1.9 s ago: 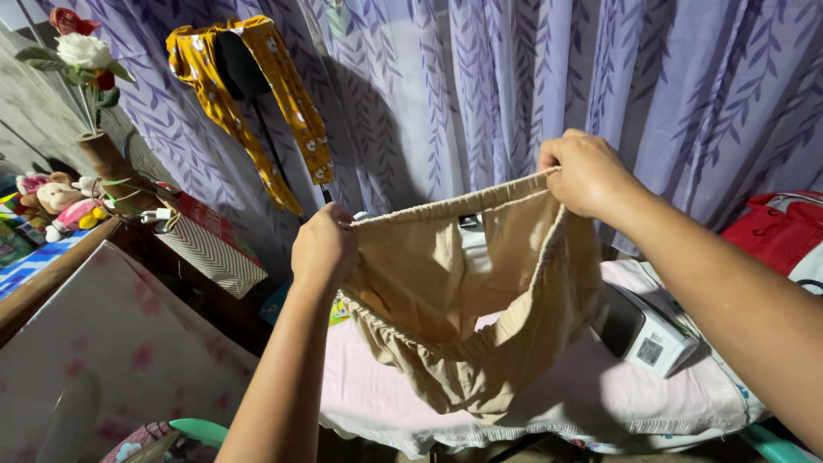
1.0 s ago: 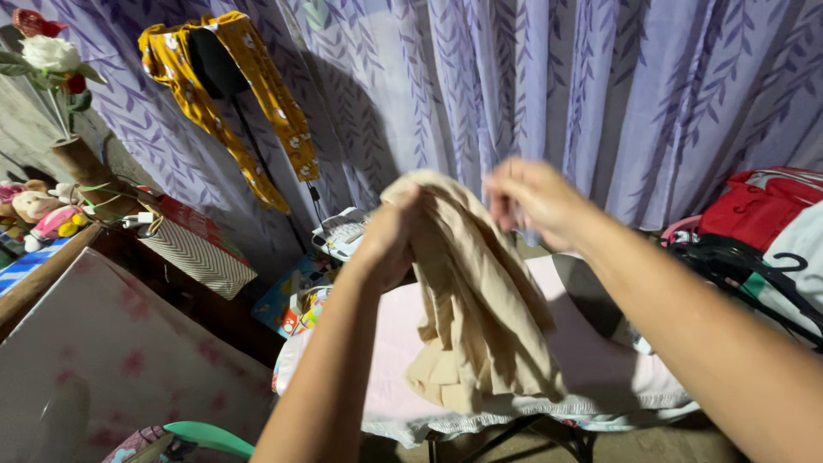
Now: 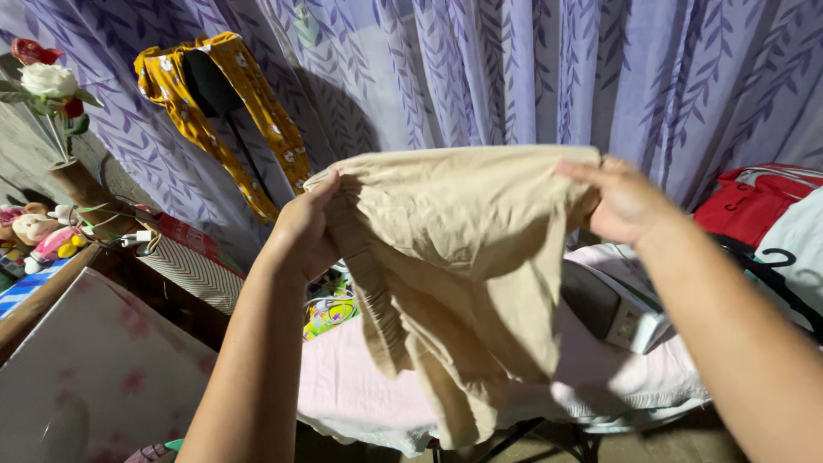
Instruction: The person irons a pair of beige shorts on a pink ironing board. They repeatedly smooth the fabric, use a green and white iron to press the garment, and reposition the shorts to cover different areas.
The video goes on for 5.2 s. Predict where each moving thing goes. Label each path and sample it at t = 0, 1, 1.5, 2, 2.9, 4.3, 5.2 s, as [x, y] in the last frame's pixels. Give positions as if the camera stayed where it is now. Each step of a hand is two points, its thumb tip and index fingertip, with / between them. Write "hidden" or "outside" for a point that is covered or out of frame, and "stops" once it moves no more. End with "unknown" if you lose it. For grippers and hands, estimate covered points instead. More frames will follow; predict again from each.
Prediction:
beige shorts: [463, 264] [518, 249] [511, 347] [528, 360] [514, 339] stops
green and white iron: [615, 306] [615, 306] [615, 306] [615, 306] [615, 306] [615, 306] [608, 202]
left hand: [334, 171]/[361, 179] [279, 171]/[288, 189] [361, 285]/[364, 312] [423, 311]/[425, 323] [471, 305]/[470, 299] [530, 259]/[519, 245] [594, 288]/[589, 274]
right hand: [566, 168]/[554, 159] [669, 41]/[687, 31] [585, 212]/[575, 203] [578, 269]/[579, 260] [496, 319]/[496, 310] [655, 257]/[650, 255] [612, 283]/[600, 270]

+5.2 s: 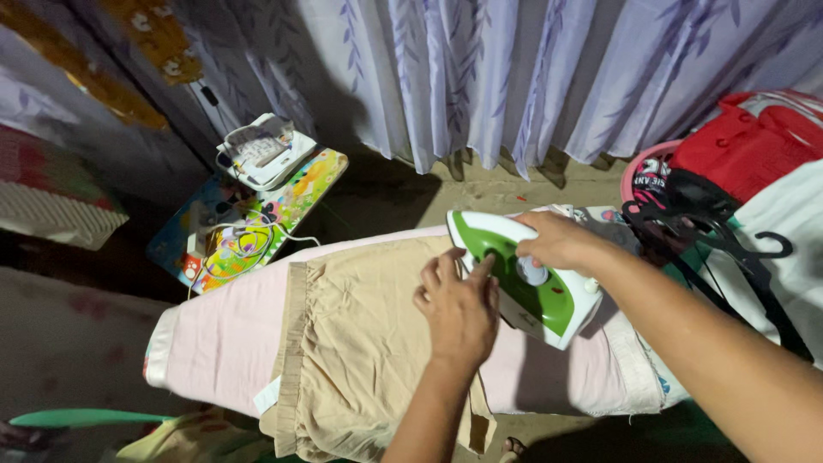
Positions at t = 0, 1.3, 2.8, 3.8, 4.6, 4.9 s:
beige shorts: [379, 347] [379, 347] [401, 360] [404, 355] [411, 351] [414, 353]
green and white iron: [525, 277] [511, 273] [369, 304] [363, 300] [383, 283] [390, 291]
left hand: [494, 283]/[492, 260] [508, 287]/[496, 250] [317, 319]/[311, 326] stops
right hand: [520, 253]/[509, 231] [502, 243]/[485, 224] [357, 303]/[373, 277] [347, 298]/[364, 276] [364, 285]/[378, 264] [371, 295]/[385, 272]

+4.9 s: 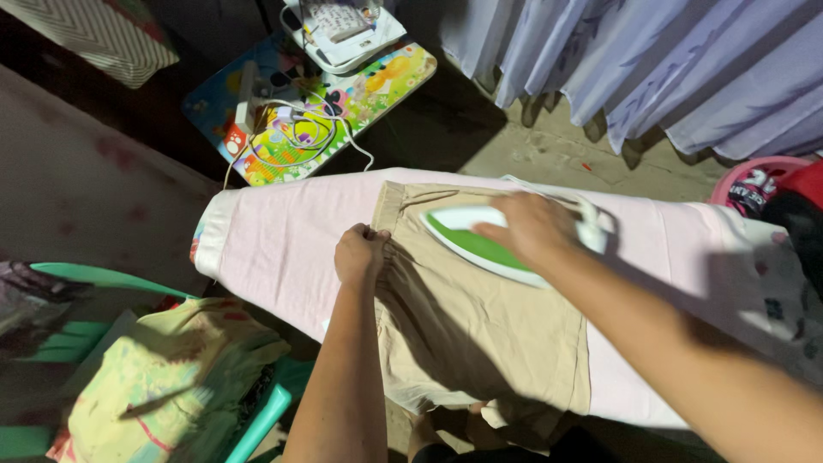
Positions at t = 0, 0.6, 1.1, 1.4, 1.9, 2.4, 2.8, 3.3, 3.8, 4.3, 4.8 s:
green and white iron: [512, 238] [507, 251] [588, 282] [537, 273] [491, 271] [491, 251] [497, 248] [483, 267] [485, 281] [480, 277] [520, 291]
left hand: [386, 230]/[373, 236] [391, 269]/[371, 253] [374, 262]/[359, 256] [373, 263]/[350, 251] [371, 263]/[355, 252] [372, 264]/[357, 252] [373, 264]/[359, 252] [375, 264]/[360, 251] [378, 264]/[369, 250] [379, 262]/[370, 259] [380, 263]/[370, 259]
right hand: [474, 233]/[491, 211] [466, 242]/[484, 216] [554, 274]/[568, 247] [502, 270]/[512, 240] [460, 277]/[465, 249] [454, 248]/[472, 224] [454, 239]/[473, 219] [450, 268]/[467, 245] [455, 282]/[466, 257] [452, 276]/[463, 251] [482, 281]/[502, 253]

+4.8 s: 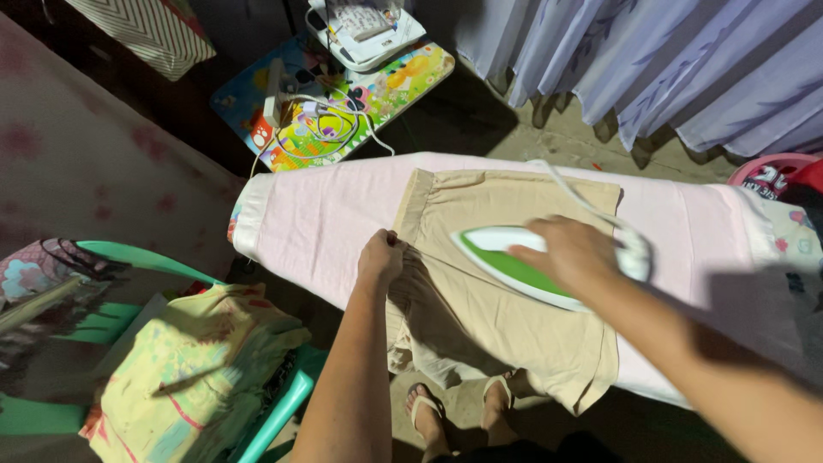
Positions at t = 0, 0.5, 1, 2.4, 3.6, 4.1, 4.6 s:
beige shorts: [502, 293] [499, 280] [497, 286] [515, 277] [505, 291] [501, 298] [497, 293]
green and white iron: [547, 264] [571, 269] [548, 263] [533, 198] [544, 256] [545, 266] [563, 287]
left hand: [404, 243]/[394, 241] [402, 242]/[392, 239] [404, 243]/[392, 241] [422, 182]/[411, 181] [427, 214]/[414, 209] [414, 251]/[403, 245] [404, 264]/[408, 264]
right hand: [511, 253]/[528, 229] [536, 258]/[557, 236] [511, 257]/[529, 234] [494, 187]/[513, 170] [512, 253]/[533, 228] [509, 260]/[526, 235] [530, 281]/[551, 256]

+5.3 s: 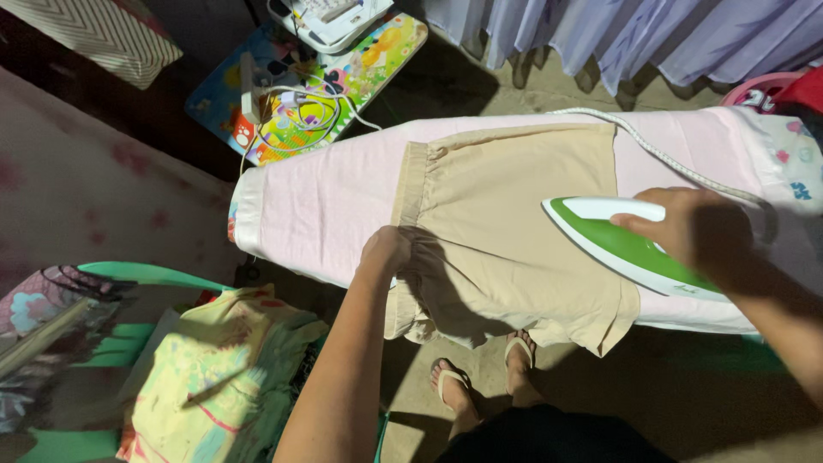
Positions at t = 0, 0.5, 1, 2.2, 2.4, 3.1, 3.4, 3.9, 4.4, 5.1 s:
beige shorts: [512, 238] [505, 234] [517, 229] [513, 244] [507, 254] [507, 244] [508, 251] [506, 256] [506, 240] [514, 231]
green and white iron: [643, 244] [496, 237] [629, 234] [519, 201] [516, 217] [526, 247] [573, 243] [532, 243] [586, 241] [642, 206]
left hand: [403, 236]/[398, 243] [401, 235]/[399, 238] [424, 220]/[408, 216] [407, 210]/[401, 213] [406, 217]/[400, 224] [406, 247]/[397, 248] [409, 241]/[398, 244] [399, 228]/[391, 232] stops
right hand: [612, 225]/[629, 209] [459, 230]/[481, 209] [593, 209]/[620, 203] [486, 203]/[500, 179] [484, 214]/[499, 191] [490, 244]/[502, 222] [541, 233]/[557, 209] [490, 232]/[510, 212] [552, 234]/[572, 216] [609, 177]/[638, 173]

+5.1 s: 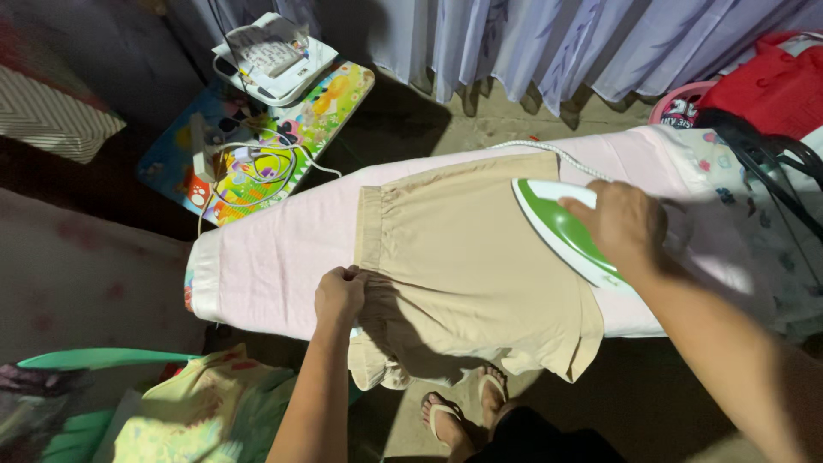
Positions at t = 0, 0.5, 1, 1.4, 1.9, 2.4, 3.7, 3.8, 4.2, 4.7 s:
beige shorts: [473, 270] [479, 275] [481, 271] [476, 271] [489, 261] [489, 261] [486, 270] [486, 280] [519, 235] [466, 265]
green and white iron: [589, 231] [450, 240] [587, 197] [497, 258] [587, 216] [693, 215] stops
left hand: [364, 274]/[357, 280] [369, 249]/[361, 253] [367, 250]/[360, 257] [377, 262]/[365, 256] [390, 258]/[375, 220] [502, 246]/[474, 209] [398, 246]/[396, 243] [403, 250]/[402, 239] [378, 205]/[373, 167] [364, 242]/[328, 239]
right hand: [555, 206]/[582, 198] [407, 236]/[431, 221] [549, 183]/[568, 167] [459, 263]/[477, 240] [542, 204]/[561, 194] [673, 166]/[675, 197] [549, 224]/[567, 214] [566, 229]/[582, 219] [655, 132]/[642, 118] [565, 209]/[575, 191]

